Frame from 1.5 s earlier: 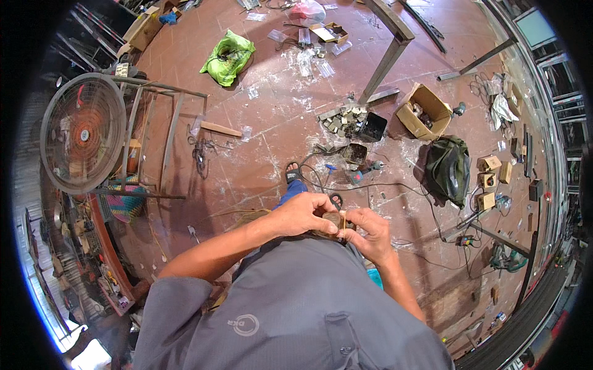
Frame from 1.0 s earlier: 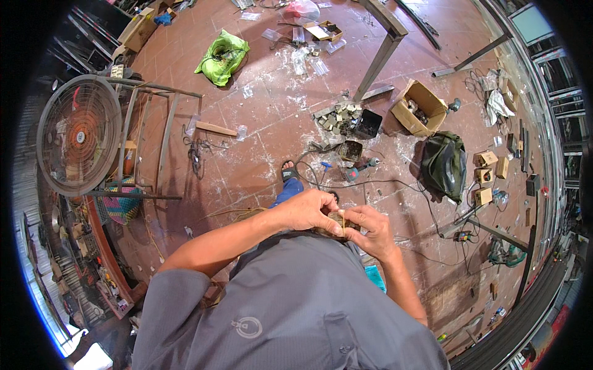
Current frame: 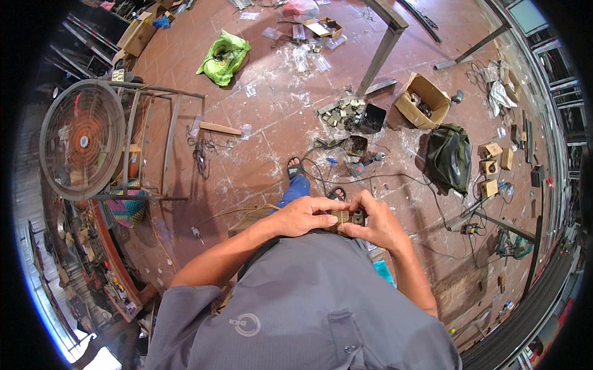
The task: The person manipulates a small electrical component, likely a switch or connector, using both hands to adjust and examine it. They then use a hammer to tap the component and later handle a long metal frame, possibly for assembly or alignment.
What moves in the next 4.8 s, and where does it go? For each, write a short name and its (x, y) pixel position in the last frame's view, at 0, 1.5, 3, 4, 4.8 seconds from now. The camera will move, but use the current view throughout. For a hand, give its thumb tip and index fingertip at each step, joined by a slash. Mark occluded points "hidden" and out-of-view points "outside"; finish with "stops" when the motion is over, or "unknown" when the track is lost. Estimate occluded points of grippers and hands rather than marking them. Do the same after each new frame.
brown extension socket with yellow cord: (346, 219) (339, 190) (312, 212) (342, 188) (342, 180)
black power cable with plug: (375, 176) (357, 204) (343, 222) (368, 203) (371, 193)
left hand: (337, 219)/(346, 207) (334, 173)/(337, 175) (311, 220)/(317, 195) (340, 197)/(338, 174) (341, 181)/(339, 172)
right hand: (344, 228)/(356, 208) (360, 186)/(352, 166) (339, 237)/(342, 223) (362, 210)/(365, 190) (380, 199)/(380, 188)

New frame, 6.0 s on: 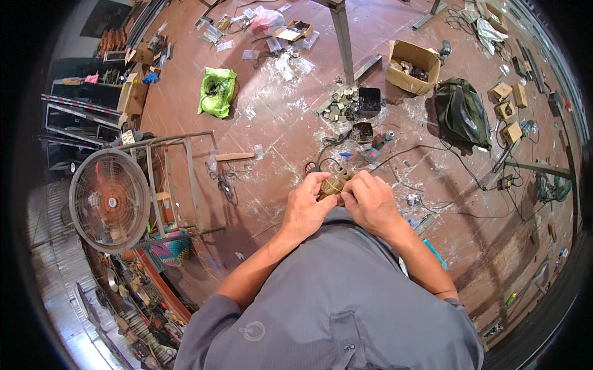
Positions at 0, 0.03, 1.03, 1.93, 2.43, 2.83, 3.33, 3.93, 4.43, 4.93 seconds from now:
black power cable with plug: (394, 155) (393, 155) (389, 158) (388, 159) (395, 155) (392, 154) (347, 198) (375, 153) (378, 151) (345, 201)
left hand: (334, 197)/(330, 176) (334, 198)/(330, 176) (334, 193)/(327, 179) (338, 193)/(334, 172) (338, 196)/(333, 175) (337, 190)/(332, 171) (341, 192)/(335, 173) (345, 186)/(337, 177) (343, 194)/(336, 182) (338, 189)/(333, 180)
right hand: (347, 193)/(351, 192) (347, 194)/(352, 192) (338, 192)/(343, 188) (343, 183)/(348, 181) (344, 187)/(349, 185) (340, 186)/(348, 183) (347, 175)/(349, 167) (367, 175)/(370, 164) (370, 173)/(366, 163) (376, 162)/(376, 152)

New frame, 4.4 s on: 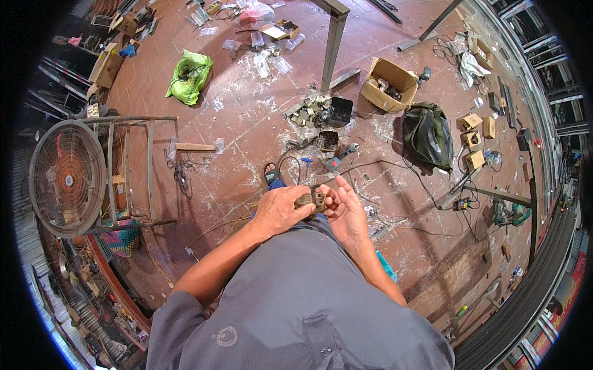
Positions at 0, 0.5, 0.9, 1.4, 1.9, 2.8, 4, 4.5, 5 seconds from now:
brown extension socket with yellow cord: (311, 201) (306, 200) (295, 186) (292, 189) (284, 192) (317, 240) (317, 252) (313, 243) (309, 231)
black power cable with plug: (352, 168) (314, 214) (319, 202) (321, 201) (317, 194) (357, 175) (347, 174) stops
left hand: (312, 207)/(306, 194) (308, 202)/(303, 191) (284, 175)/(288, 171) (295, 200)/(290, 171) (277, 186)/(284, 185) (310, 250)/(324, 225) (310, 264)/(313, 240) (312, 258)/(307, 237) (311, 248)/(304, 228)
right hand: (341, 189)/(337, 178) (349, 180)/(349, 169) (330, 192)/(319, 187) (317, 208)/(318, 211) (318, 211)/(323, 188) (331, 252)/(319, 234) (322, 241)/(326, 243) (327, 227)/(328, 230) (327, 220)/(329, 219)

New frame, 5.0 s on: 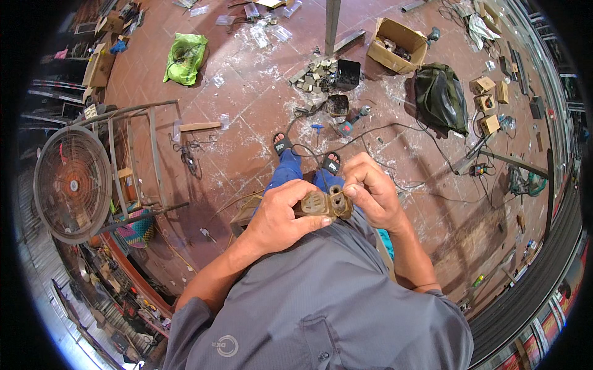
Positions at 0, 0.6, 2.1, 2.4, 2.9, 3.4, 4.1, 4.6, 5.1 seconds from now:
brown extension socket with yellow cord: (326, 203) (316, 185) (278, 153) (277, 148) (277, 142) (217, 144) (198, 144) (198, 144) hidden
black power cable with plug: (361, 135) (339, 192) (303, 157) (308, 156) (336, 142) (219, 146) (234, 118) stops
left hand: (329, 223)/(320, 200) (316, 200)/(308, 182) (256, 137)/(289, 150) (285, 160)/(302, 161) (267, 146)/(268, 154) (221, 149)/(220, 156) (229, 168)/(234, 174) (200, 135)/(203, 141) (178, 29)/(183, 31)
right hand: (346, 190)/(348, 188) (356, 167)/(342, 165) (314, 180)/(306, 190) (311, 155)/(301, 161) (316, 171)/(322, 167) (371, 211)/(371, 215) (329, 135)/(330, 130) (316, 110)/(318, 117) outside/(278, 4)

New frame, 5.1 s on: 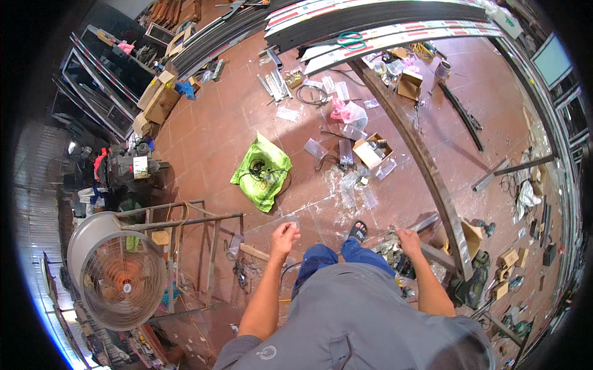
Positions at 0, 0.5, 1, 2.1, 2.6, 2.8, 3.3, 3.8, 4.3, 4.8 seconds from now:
large drum fan on metal stand: (125, 273) (125, 273) (125, 273) (118, 271) (117, 257) (151, 235) (94, 218) stops
left hand: (294, 225)/(297, 226) (314, 119)/(310, 114) (318, 135)/(314, 135) (157, 224)/(159, 227) (128, 193)/(134, 196) (136, 188)/(139, 191) (218, 188)/(220, 189) (289, 125)/(289, 127) (319, 55)/(318, 44) (324, 53)/(323, 53)
right hand: (397, 229)/(397, 241) (385, 213)/(388, 223) (380, 197)/(382, 205) (310, 207)/(314, 211) (314, 199)/(323, 198) (312, 202)/(325, 206) (282, 190)/(289, 199) (340, 178)/(346, 184) (411, 126)/(415, 127) (406, 125)/(413, 128)

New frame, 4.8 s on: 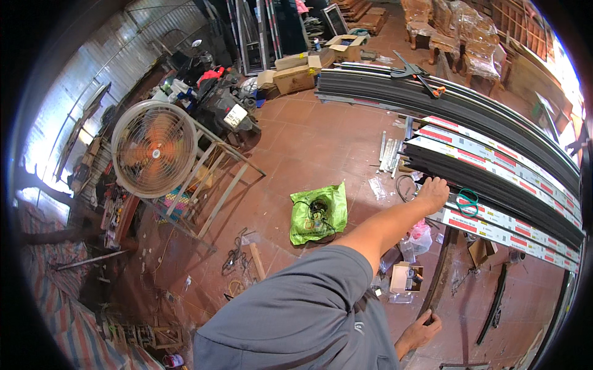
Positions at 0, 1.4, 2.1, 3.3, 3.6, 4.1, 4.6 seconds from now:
left hand: (442, 196)/(441, 193) (443, 213)/(437, 204) (441, 215)/(435, 206) (300, 269)/(304, 264) (279, 277)/(279, 273) (271, 328)/(274, 323) (222, 318)/(221, 314)
right hand: (432, 312)/(434, 317) (431, 312)/(434, 317) (428, 312)/(430, 317) (246, 332)/(243, 328) (225, 348)/(223, 343) (208, 359)/(205, 355) outside

